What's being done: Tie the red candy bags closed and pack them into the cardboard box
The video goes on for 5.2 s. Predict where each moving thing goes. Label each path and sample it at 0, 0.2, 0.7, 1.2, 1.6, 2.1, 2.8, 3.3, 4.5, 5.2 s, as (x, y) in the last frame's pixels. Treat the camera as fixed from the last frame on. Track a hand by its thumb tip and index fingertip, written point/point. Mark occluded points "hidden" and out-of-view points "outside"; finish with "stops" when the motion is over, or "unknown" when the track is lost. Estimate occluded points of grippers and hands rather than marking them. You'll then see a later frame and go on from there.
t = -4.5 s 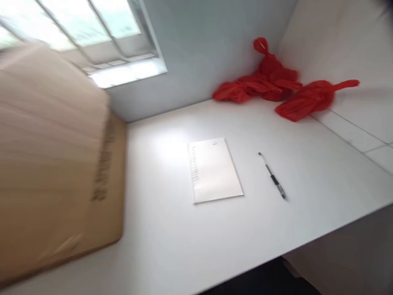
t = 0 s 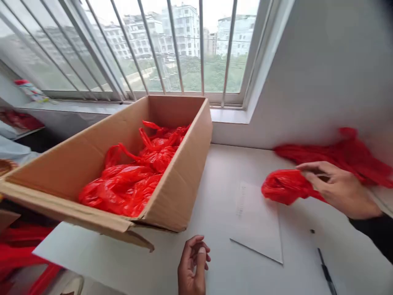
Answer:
red plastic candy bag: (286, 186) (256, 193) (236, 211) (237, 214) (237, 216) (236, 218) (237, 227) (233, 235) (239, 232) (239, 233)
left hand: (203, 247)/(203, 240) (215, 231)/(212, 222) (235, 223)/(236, 209) (231, 221)/(234, 215) (230, 226)/(235, 223) (232, 232)/(233, 228) (223, 231)/(224, 236) (235, 245)/(236, 243) (226, 236)/(227, 228) (212, 232)/(204, 225)
right hand: (299, 169)/(294, 170) (273, 178)/(267, 178) (252, 201)/(245, 194) (250, 221)/(244, 211) (248, 222)/(247, 222) (249, 232)/(246, 230) (286, 213)/(281, 216) (253, 239)/(240, 228) (258, 225)/(264, 234) (283, 227)/(274, 222)

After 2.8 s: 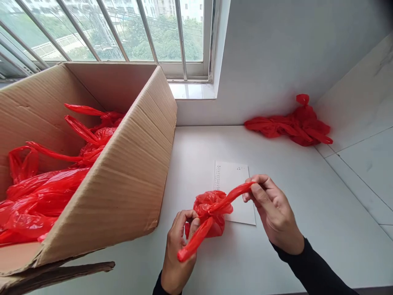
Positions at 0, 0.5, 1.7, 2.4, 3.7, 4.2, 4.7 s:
red plastic candy bag: (209, 215) (207, 223) (212, 219) (211, 221) (215, 221) (212, 220) (214, 223)
left hand: (197, 221)/(199, 225) (210, 230)/(211, 229) (200, 227)/(199, 220) (182, 230)/(173, 225) (189, 229)/(186, 222) (185, 246)/(190, 245) (179, 246)/(186, 253)
right hand: (252, 189)/(248, 193) (225, 221)/(213, 213) (229, 206)/(235, 212) (250, 202)/(243, 199) (239, 230)/(232, 233) (222, 216)/(221, 218) unknown

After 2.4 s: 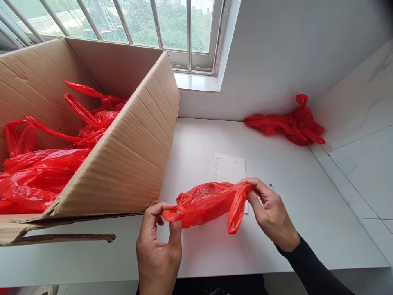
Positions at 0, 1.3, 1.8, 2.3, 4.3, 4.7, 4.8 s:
red plastic candy bag: (208, 204) (211, 205) (208, 205) (211, 204) (216, 221) (224, 229) (216, 222)
left hand: (179, 210)/(172, 206) (187, 209)/(184, 203) (183, 222)/(188, 222) (177, 221)/(184, 228) unknown
right hand: (245, 189)/(238, 186) (232, 216)/(226, 218) (217, 203)/(216, 205) unknown

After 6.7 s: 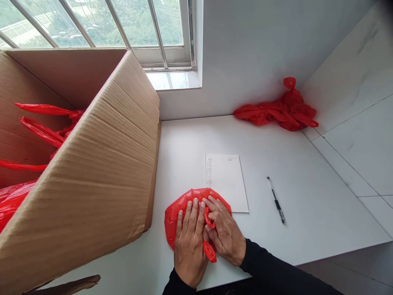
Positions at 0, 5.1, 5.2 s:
red plastic candy bag: (196, 217) (57, 113) (57, 113)
left hand: (203, 228)/(204, 206) (211, 188)/(199, 178) (225, 187)/(213, 185)
right hand: (207, 228)/(204, 220) (233, 204)/(232, 180) (231, 209)/(228, 186)

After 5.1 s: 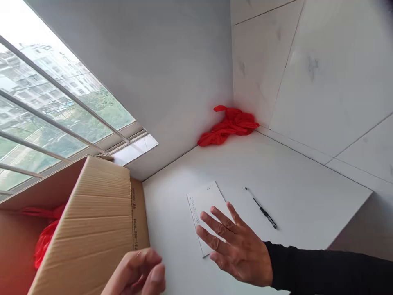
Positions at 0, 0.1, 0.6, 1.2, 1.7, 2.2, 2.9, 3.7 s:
left hand: (172, 254)/(168, 244) (184, 246)/(181, 244) (202, 229)/(199, 236) (200, 236)/(199, 249) (206, 251)/(200, 258) (199, 242)/(205, 247) (202, 242)/(209, 245) (206, 242)/(196, 221)
right hand: (215, 246)/(198, 228) (214, 254)/(196, 236) (217, 259)/(200, 237) (221, 265)/(203, 251) (237, 265)/(216, 255) (205, 240)/(203, 243) (210, 245)/(207, 248) (213, 218)/(213, 217)

